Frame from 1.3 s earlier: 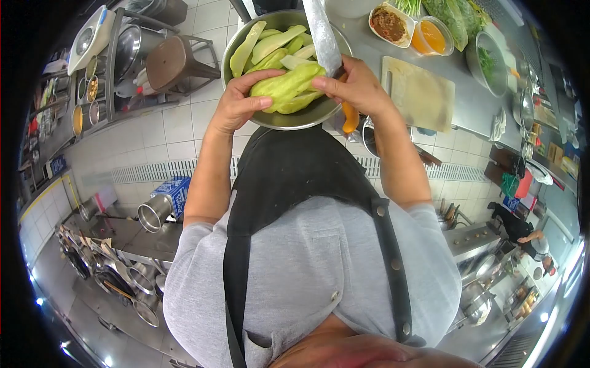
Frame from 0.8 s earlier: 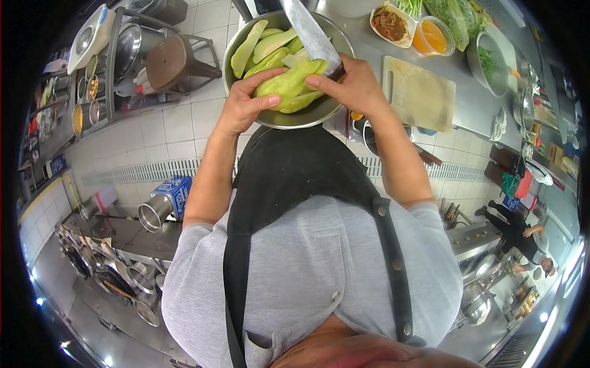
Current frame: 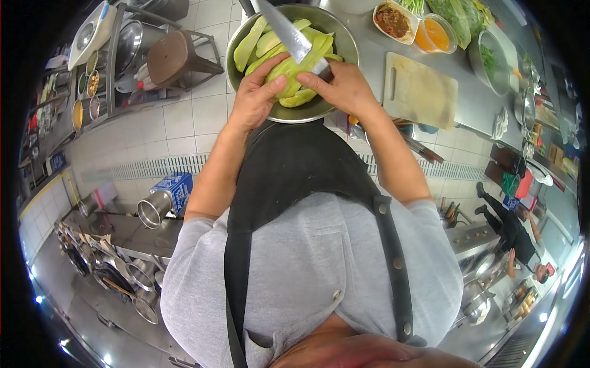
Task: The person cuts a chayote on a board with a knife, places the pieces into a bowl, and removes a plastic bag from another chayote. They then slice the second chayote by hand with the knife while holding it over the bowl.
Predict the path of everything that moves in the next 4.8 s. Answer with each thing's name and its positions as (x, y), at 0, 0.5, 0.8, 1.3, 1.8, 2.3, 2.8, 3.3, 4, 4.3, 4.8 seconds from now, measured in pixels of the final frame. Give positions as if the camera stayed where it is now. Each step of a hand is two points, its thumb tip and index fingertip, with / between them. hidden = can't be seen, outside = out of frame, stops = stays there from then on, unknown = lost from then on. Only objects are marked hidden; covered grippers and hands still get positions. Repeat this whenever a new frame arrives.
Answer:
kitchen knife with orange handle: (302, 49) (292, 59) (288, 61) (287, 58) (280, 70) (279, 73) (307, 58) (315, 51) (335, 43) (341, 42) (326, 42)
pale green chayote: (291, 72) (293, 66) (293, 61) (287, 58) (286, 62) (273, 85) (262, 69) (281, 63) (291, 69) (297, 70) (291, 69)
long thin chayote slice: (316, 52) (315, 50) (315, 46) (313, 43) (311, 50) (308, 65) hidden hidden hidden hidden hidden
left hand: (285, 77)/(289, 55) (276, 65)/(289, 51) (278, 60)/(291, 44) (273, 45)/(300, 35) (277, 55)/(293, 48) (255, 58)/(267, 51) (238, 53)/(250, 45) (252, 47)/(270, 40) (283, 82)/(289, 77) (280, 79)/(290, 75) (275, 65)/(294, 70)
right hand: (299, 78)/(316, 71) (294, 91)/(312, 77) (292, 87)/(312, 72) (286, 95)/(303, 69) (276, 102)/(294, 75) (278, 96)/(289, 89) (291, 90)/(298, 67) (291, 83)/(301, 68) (313, 73)/(321, 51) (315, 79)/(325, 49) (307, 75)/(322, 55)

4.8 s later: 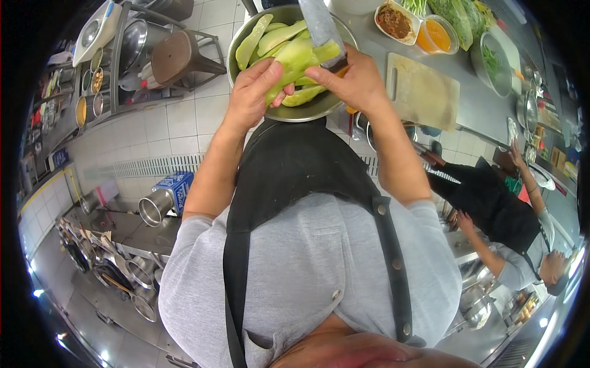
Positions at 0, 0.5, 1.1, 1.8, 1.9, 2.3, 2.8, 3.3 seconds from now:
kitchen knife with orange handle: (326, 40) (314, 38) (284, 53) (282, 58) (300, 58) (291, 60) (275, 78) (299, 65)
pale green chayote: (291, 66) (290, 63) (286, 64) (291, 58) (288, 59) (292, 59) (294, 55) (264, 66)
thin green chayote strip: (325, 52) (319, 49) (310, 48) (310, 59) (335, 60) stops
left hand: (275, 62)/(294, 67) (270, 57)/(290, 64) (273, 52)/(294, 46) (272, 51)/(291, 45) (274, 46)/(296, 39) (279, 49)/(299, 41) (271, 52)/(297, 43) (260, 60)/(265, 46)
right hand: (307, 71)/(322, 54) (299, 69)/(315, 60) (282, 79)/(301, 66) (277, 96)/(292, 67) (280, 93)/(301, 62) (281, 98)/(300, 80) (274, 103)/(293, 85) (300, 81)/(306, 95)

